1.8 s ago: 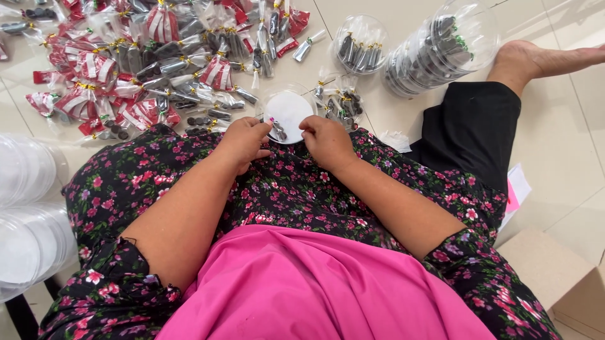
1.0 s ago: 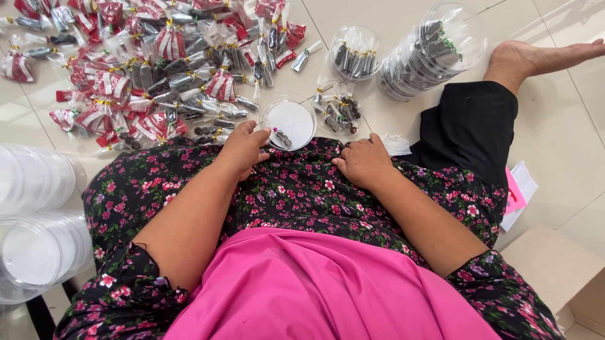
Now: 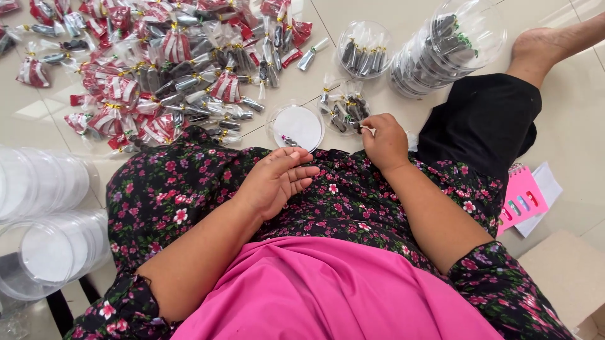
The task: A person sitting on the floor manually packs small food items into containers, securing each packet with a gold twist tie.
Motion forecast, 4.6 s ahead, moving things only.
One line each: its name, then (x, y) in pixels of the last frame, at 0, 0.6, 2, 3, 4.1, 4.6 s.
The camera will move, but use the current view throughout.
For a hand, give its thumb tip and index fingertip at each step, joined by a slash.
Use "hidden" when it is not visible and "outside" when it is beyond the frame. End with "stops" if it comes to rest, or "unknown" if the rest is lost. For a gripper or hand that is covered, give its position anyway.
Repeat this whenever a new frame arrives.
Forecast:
clear snack packet with gold twist tie: hidden (343, 124) (305, 165) (306, 168) stops
left hand: (294, 153)/(302, 151) (288, 139)/(305, 142) (302, 164)/(305, 161) (304, 164)/(306, 163) stops
right hand: (364, 134)/(363, 127) (344, 135)/(348, 127) (322, 152)/(304, 145) (318, 152)/(307, 148) (312, 157)/(311, 155) (313, 157)/(311, 154)

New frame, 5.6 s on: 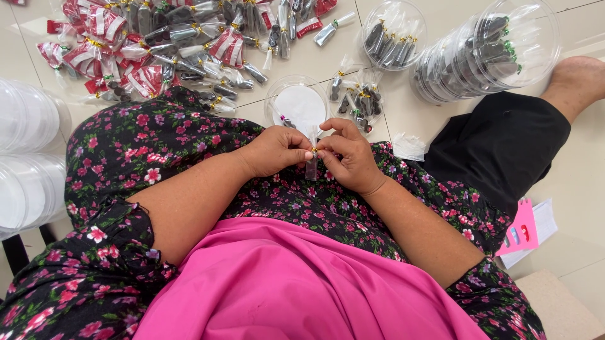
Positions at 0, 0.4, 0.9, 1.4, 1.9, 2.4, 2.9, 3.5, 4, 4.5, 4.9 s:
clear snack packet with gold twist tie: (312, 159) (311, 158) (308, 148) (308, 144) (306, 146) (304, 140) (303, 138) (299, 140) (305, 139) (305, 149) (305, 139)
left hand: (308, 156)/(311, 156) (307, 157)/(309, 157) (304, 148)/(305, 146) (301, 143)/(302, 141) (303, 148)/(303, 143) (301, 135)/(300, 130) (300, 131)/(296, 129) (301, 129)/(293, 131) (302, 142)/(300, 135) (301, 151)/(302, 145) (303, 144)/(302, 134)
right hand: (320, 149)/(318, 149) (318, 150)/(317, 152) (323, 141)/(318, 136) (318, 145)/(310, 135) (311, 148)/(310, 141) (314, 146)/(310, 139) (311, 151)/(308, 151) (309, 152)/(305, 150) (315, 140)/(312, 134) (313, 136)/(310, 137) (306, 147)/(309, 136)

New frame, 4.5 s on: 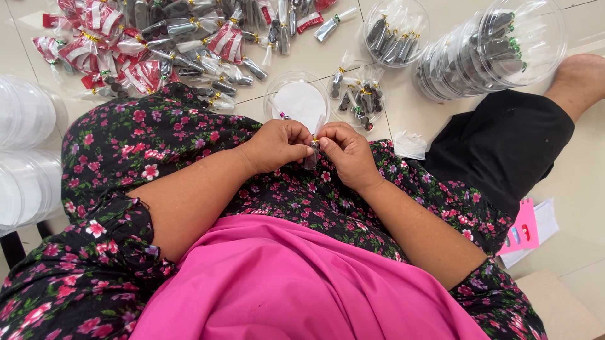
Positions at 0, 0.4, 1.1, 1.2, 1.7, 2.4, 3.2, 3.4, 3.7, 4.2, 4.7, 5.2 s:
left hand: (308, 152)/(309, 146) (310, 145)/(309, 136) (307, 137)/(307, 135) (306, 135)/(307, 134) (307, 133)/(309, 132) (307, 133)/(307, 128) (304, 133)/(309, 135) (306, 135)/(310, 137) (307, 134)/(310, 138) (310, 137)/(310, 141) (307, 133)/(313, 140) (308, 135)/(306, 142)
right hand: (321, 138)/(318, 139) (313, 148)/(316, 137) (318, 149)/(321, 140) (318, 149)/(321, 140) (316, 148)/(319, 138) (318, 147)/(320, 137) (318, 150)/(321, 140) (319, 148)/(322, 139) (318, 150)/(321, 141) stops

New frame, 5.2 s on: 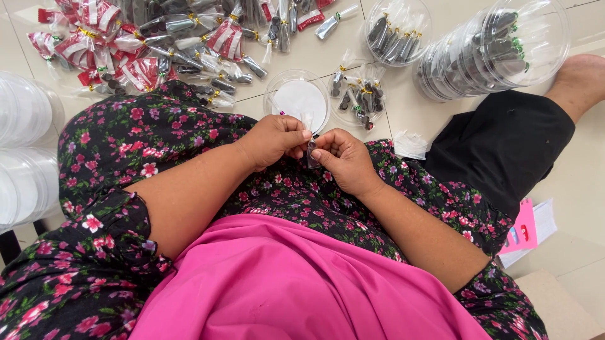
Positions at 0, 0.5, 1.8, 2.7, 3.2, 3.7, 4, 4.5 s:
clear snack packet with gold twist tie: (311, 147) (292, 101) (305, 115) (299, 124) (295, 125) (290, 127) hidden hidden
left hand: (306, 135)/(304, 142) (285, 86)/(285, 93) (288, 123)/(285, 113) (286, 124)/(294, 117) (281, 124)/(285, 116) (279, 119)/(283, 111) (284, 127)/(292, 124) (285, 129)/(292, 127)
right hand: (312, 151)/(315, 142) (317, 148)/(315, 135) (320, 149)/(316, 139) (322, 148)/(318, 138) (322, 148)/(318, 138) (323, 148)/(318, 138) (324, 147)/(320, 137) (360, 128)/(370, 121)

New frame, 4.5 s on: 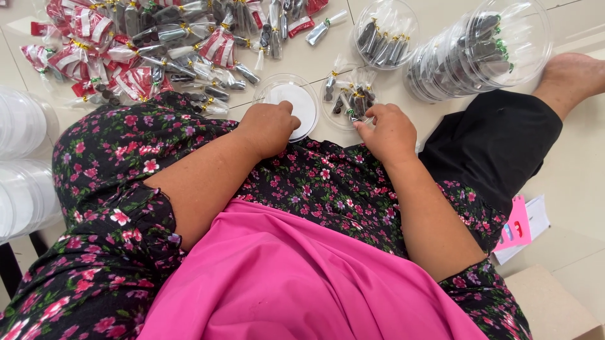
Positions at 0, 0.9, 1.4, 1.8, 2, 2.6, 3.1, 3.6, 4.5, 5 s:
clear snack packet with green twist tie: (356, 118) (317, 138) stops
left hand: (283, 128)/(290, 125) (314, 127)/(313, 126) (312, 122)/(312, 122) (315, 122)/(313, 121) (316, 123)/(311, 123) (313, 117)/(309, 121) (313, 125)/(314, 122) (316, 130)/(317, 130) (308, 121)/(309, 123) (314, 126)/(316, 129)
right hand: (358, 126)/(368, 118) (328, 144)/(318, 147) (323, 142)/(319, 142) (326, 138)/(320, 136) (321, 146)/(316, 139) (324, 144)/(317, 137) (325, 134)/(327, 126) (325, 134)/(324, 133) (325, 135)/(318, 122) (324, 136)/(324, 124)

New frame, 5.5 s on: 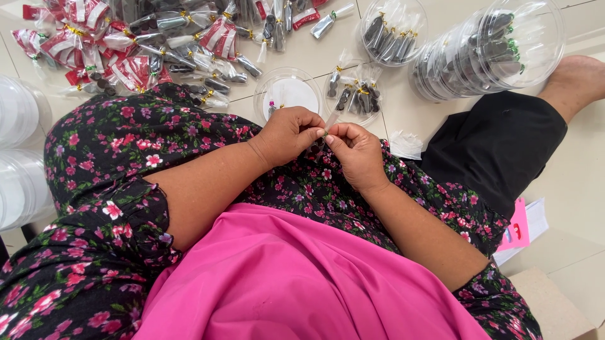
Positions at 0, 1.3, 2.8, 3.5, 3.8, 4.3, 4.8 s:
clear snack packet with green twist tie: (323, 135) (301, 106) (290, 130) hidden hidden hidden hidden
clear snack packet with gold twist tie: hidden (373, 98) (373, 98) (373, 95) (372, 88) (317, 118) (326, 150)
left hand: (320, 130)/(322, 130) (298, 96)/(298, 100) (282, 117)/(278, 98) (295, 119)/(292, 99) (304, 121)/(306, 107) (309, 116)/(312, 114) (318, 144)/(319, 144)
right hand: (328, 137)/(329, 131) (332, 137)/(329, 129) (369, 114)/(379, 101) (381, 106)/(386, 101) (386, 103)/(383, 101) (326, 136)/(324, 137) (332, 135)/(328, 129)

